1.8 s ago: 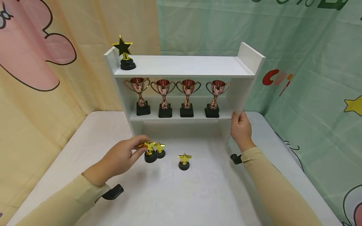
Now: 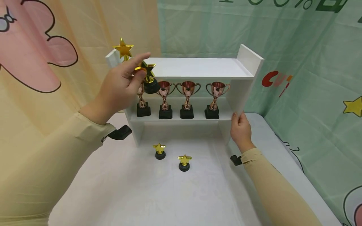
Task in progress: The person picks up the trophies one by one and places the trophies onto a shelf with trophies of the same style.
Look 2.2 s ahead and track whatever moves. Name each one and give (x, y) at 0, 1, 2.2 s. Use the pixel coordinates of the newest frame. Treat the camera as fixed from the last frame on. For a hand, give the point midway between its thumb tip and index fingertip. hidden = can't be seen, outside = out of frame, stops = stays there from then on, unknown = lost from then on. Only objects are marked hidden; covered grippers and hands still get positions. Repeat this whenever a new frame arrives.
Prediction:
gold star trophy with black base: (149, 77) (153, 62) (154, 61)
left hand: (147, 62) (152, 44) (153, 46)

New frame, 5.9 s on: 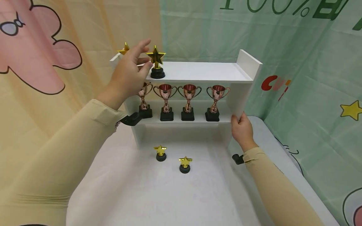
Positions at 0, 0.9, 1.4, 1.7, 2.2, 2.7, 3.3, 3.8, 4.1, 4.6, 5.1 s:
left hand: (150, 50) (144, 73) (150, 93) (154, 101) (160, 113) (165, 126) (169, 139) (174, 147) unknown

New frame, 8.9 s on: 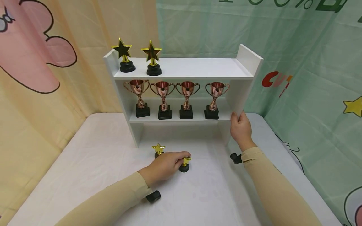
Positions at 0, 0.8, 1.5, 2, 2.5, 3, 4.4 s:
gold star trophy with black base: (185, 164) (185, 162) (185, 155) (185, 148) (184, 137) (183, 131) (183, 110)
left hand: (186, 159) (187, 155) (186, 150) (186, 141) (185, 128) (184, 121) (183, 98)

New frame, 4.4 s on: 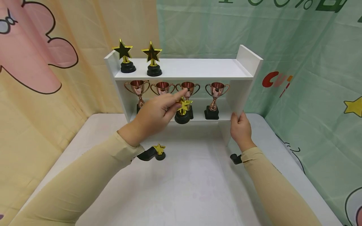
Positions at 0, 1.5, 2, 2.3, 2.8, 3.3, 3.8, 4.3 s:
gold star trophy with black base: (183, 110) (183, 72) (182, 66) (183, 65) (183, 64) stops
left hand: (183, 98) (183, 56) (182, 49) (183, 47) (183, 45) stops

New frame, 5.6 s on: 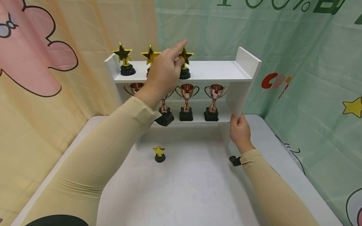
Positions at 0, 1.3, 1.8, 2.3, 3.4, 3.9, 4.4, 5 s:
left hand: (185, 47) (184, 47) (183, 48) (181, 50) (171, 63) (163, 84) (161, 105) (162, 123)

